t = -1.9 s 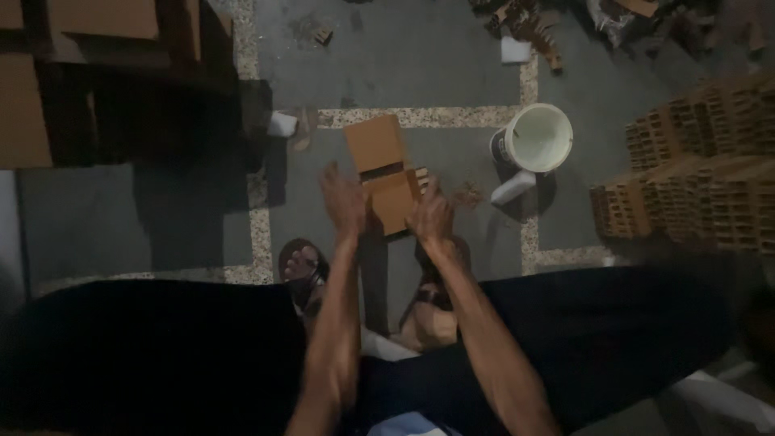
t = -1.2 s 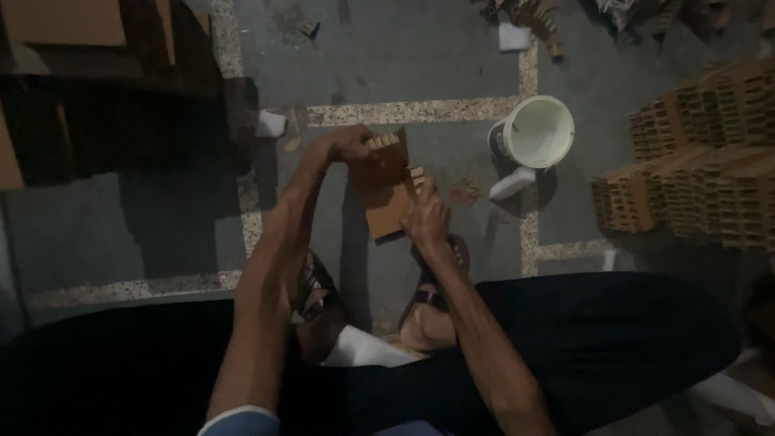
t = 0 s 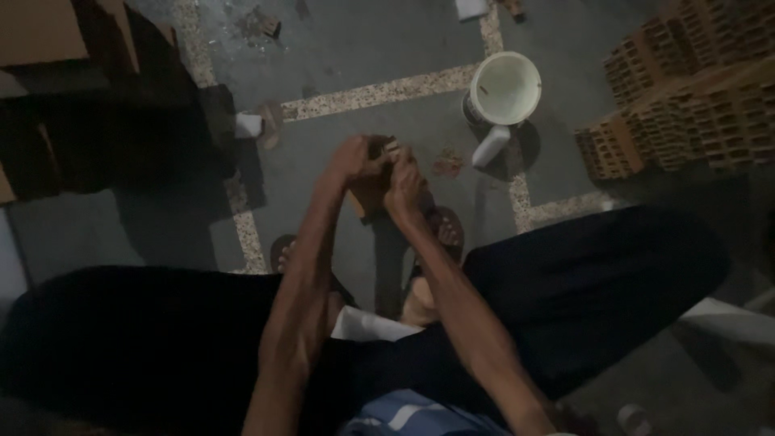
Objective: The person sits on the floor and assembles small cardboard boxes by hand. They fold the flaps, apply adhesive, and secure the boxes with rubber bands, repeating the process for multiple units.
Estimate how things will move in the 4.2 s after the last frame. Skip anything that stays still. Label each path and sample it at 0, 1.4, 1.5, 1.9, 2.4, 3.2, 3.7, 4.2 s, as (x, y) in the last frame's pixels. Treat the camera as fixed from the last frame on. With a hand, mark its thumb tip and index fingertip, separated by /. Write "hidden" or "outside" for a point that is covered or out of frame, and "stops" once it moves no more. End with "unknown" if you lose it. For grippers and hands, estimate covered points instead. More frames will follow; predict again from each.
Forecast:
left hand: (387, 156)/(389, 135) (382, 167)/(382, 148) (383, 164)/(381, 146) (381, 164)/(378, 143) (379, 164)/(378, 148) (389, 158)/(383, 150) (398, 161)/(392, 156) (392, 172)/(386, 152)
right hand: (396, 174)/(401, 157) (445, 143)/(445, 142) (443, 144)/(444, 142) (437, 143)/(446, 132) (400, 156)/(403, 155) (407, 157)/(402, 160) (414, 146)/(409, 166) (419, 146)/(414, 144)

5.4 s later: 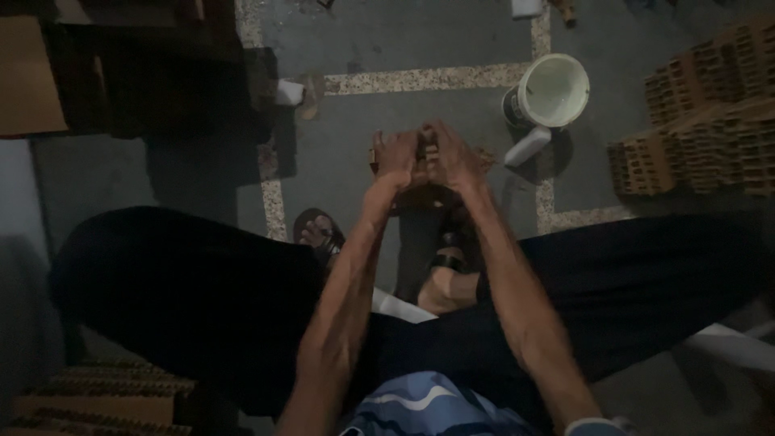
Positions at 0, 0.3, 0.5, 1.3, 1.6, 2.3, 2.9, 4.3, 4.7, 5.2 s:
brown honeycomb cardboard corner box: (412, 176) (410, 176) (400, 172) (401, 179) (392, 173) (396, 179) (401, 169) (402, 160) (396, 156) (390, 145)
thin yellow rubber band: hidden hidden hidden hidden hidden hidden hidden (408, 147) (400, 141) (392, 135)
left hand: (432, 166)/(420, 138) (424, 168)/(414, 145) (384, 150)/(375, 135) (343, 165)/(336, 171) (423, 200)/(392, 176) (427, 216)/(398, 182) (420, 211)/(411, 188) (388, 153)/(382, 134) (382, 151)/(376, 137) (366, 146)/(363, 135)
right hand: (424, 165)/(432, 124) (425, 151)/(429, 124) (408, 182)/(426, 145) (408, 182)/(427, 140) (403, 176)/(424, 144) (408, 183)/(431, 191) (412, 178)/(430, 183) (399, 227)/(463, 108) (399, 215)/(460, 109) (395, 201)/(450, 121)

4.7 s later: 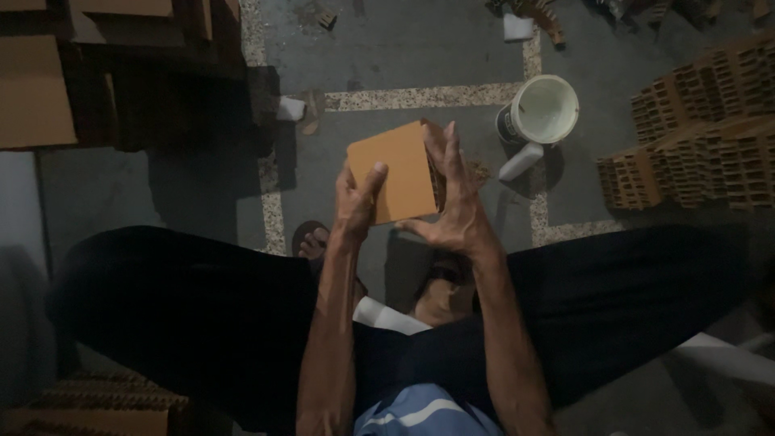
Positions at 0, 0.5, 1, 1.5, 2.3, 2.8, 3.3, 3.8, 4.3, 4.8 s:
brown honeycomb cardboard corner box: (395, 172) (389, 162) (380, 152) (406, 177) (409, 179) (410, 177) (415, 181) (406, 172) (428, 196) (403, 177)
thin yellow rubber band: (399, 159) (391, 153) (381, 142) (412, 167) (416, 172) (417, 168) (421, 168) (413, 167) stops
left hand: (381, 168)/(376, 154) (367, 162)/(364, 152) (355, 153)/(350, 147) (390, 168)/(364, 136) (401, 170)/(378, 134) (398, 168)/(377, 133) (405, 174)/(385, 135) (391, 162)/(369, 125) (409, 184)/(395, 145) (385, 167)/(366, 128)
right hand: (396, 228)/(455, 130) (393, 215)/(445, 141) (412, 197)/(459, 146) (512, 184)/(494, 94) (527, 187)/(508, 113) (530, 172)/(505, 99) (536, 118)/(512, 57) (524, 191)/(492, 120) (518, 151)/(512, 78) (499, 182)/(489, 104)

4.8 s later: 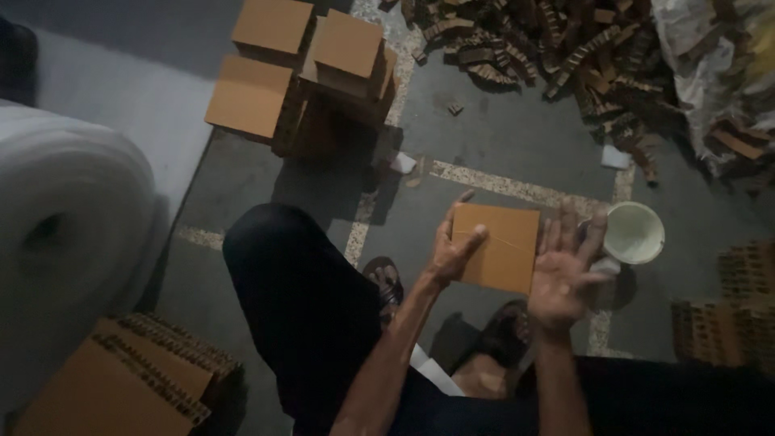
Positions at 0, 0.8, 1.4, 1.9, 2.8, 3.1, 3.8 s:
brown honeycomb cardboard corner box: (496, 247) (506, 255) (498, 259) (506, 259) (507, 250) (509, 259) (520, 261)
thin yellow rubber band: (505, 243) (513, 248) (507, 247) (514, 251) (506, 249) (506, 261) (509, 264)
left hand: (486, 233)/(474, 196) (495, 239)/(485, 204) (492, 240)/(482, 204) (499, 245)/(490, 207) (481, 233)/(478, 199) (490, 242)/(483, 200) (489, 240)/(484, 198)
right hand: (604, 275)/(604, 209) (619, 258)/(626, 201) (623, 250)/(621, 189) (644, 254)/(638, 196) (661, 282)/(654, 224) (579, 260)/(598, 208) (612, 278)/(618, 236)

